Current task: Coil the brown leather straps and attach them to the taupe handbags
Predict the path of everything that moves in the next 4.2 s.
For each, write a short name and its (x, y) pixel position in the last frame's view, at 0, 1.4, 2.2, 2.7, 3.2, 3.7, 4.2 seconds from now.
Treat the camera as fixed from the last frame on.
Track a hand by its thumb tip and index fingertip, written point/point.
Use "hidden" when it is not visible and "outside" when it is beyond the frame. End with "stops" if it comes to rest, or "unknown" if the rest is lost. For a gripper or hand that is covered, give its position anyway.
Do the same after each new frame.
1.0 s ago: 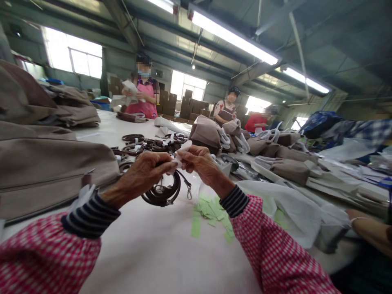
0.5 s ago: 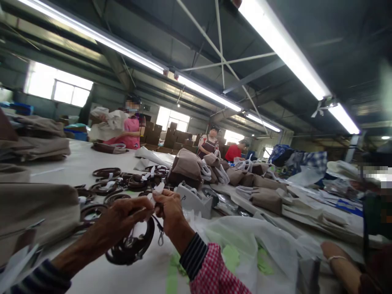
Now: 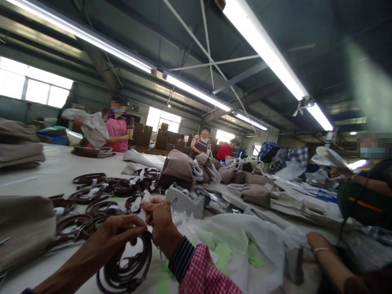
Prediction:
coiled brown leather strap with white wrap: (126, 261) (124, 258) (102, 232) (101, 275) (116, 265) (118, 264) (112, 270)
left hand: (145, 227)/(142, 235) (142, 225)/(147, 224) (112, 217)/(113, 202) (108, 258)/(120, 246) (114, 261)/(120, 253) (115, 262)/(120, 258) (114, 263)/(118, 252)

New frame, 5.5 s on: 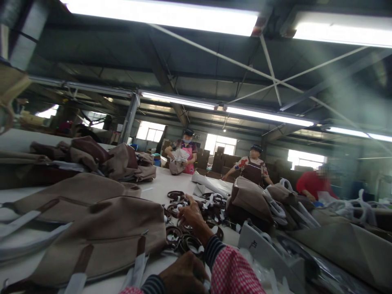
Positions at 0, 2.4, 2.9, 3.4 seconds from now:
right hand: (178, 208)/(185, 196) (156, 247)/(154, 244) (172, 222)/(173, 206) (270, 195)/(268, 189)

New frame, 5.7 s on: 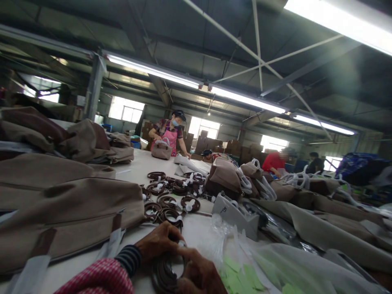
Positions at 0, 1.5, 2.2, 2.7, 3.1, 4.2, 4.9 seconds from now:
coiled brown leather strap with white wrap: (168, 270) (180, 231) (180, 236) (180, 236) (178, 242) (178, 246) (182, 228)
left hand: (183, 251)/(183, 249) (178, 204)/(175, 202) (186, 211)/(182, 222) unknown

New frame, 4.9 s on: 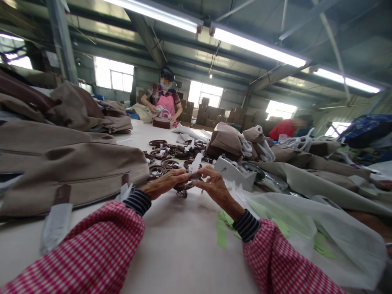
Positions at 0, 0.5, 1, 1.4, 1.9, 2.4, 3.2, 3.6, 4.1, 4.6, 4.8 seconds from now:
coiled brown leather strap with white wrap: (184, 183) (183, 182) (183, 184) (182, 184) (180, 184) (184, 188) (183, 185) (182, 188) (184, 186) (188, 186) (190, 188)
left hand: (194, 174)/(182, 183) (192, 171)/(181, 181) (192, 173)/(180, 181) (192, 176)/(178, 181) (188, 174)/(176, 180) (190, 173)/(180, 179) (188, 171)/(180, 178) (189, 178)/(182, 184) (190, 177)/(183, 181) (195, 180)/(193, 177) (195, 179)/(194, 175)
right hand: (192, 183)/(193, 176) (193, 181)/(197, 179) (193, 182)/(194, 176) (193, 185)/(193, 178) (190, 180)/(199, 163) (189, 178)/(188, 179) (197, 174)/(196, 179) (194, 175)/(193, 181) (193, 176)/(190, 180) (193, 172)/(192, 175) (195, 171)/(195, 177)

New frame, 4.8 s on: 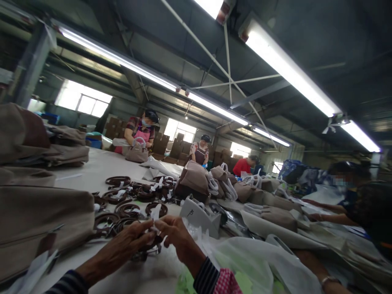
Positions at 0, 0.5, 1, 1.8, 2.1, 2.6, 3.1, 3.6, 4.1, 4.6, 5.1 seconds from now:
coiled brown leather strap with white wrap: (147, 245) (142, 245) (143, 252) (139, 249) (134, 255) (136, 250) (119, 269) (106, 283) outside outside hidden
taupe handbag with wrapped handles: (40, 225) (40, 225) (40, 225) (40, 225) (40, 225) (40, 225) (40, 225) outside outside outside hidden
left hand: (155, 232)/(156, 225) (157, 226)/(151, 239) (159, 229)/(147, 241) (158, 222)/(159, 225) (158, 227)/(154, 234) (148, 237)/(148, 233) (96, 277)/(121, 259) (15, 291)/(43, 270) outside (28, 207)/(45, 198) outside
right hand: (156, 220)/(156, 228) (154, 219)/(155, 224) (159, 214)/(160, 219) (156, 203)/(164, 209) (150, 203)/(160, 213) (149, 205)/(157, 215) outside outside/(111, 292) outside outside outside

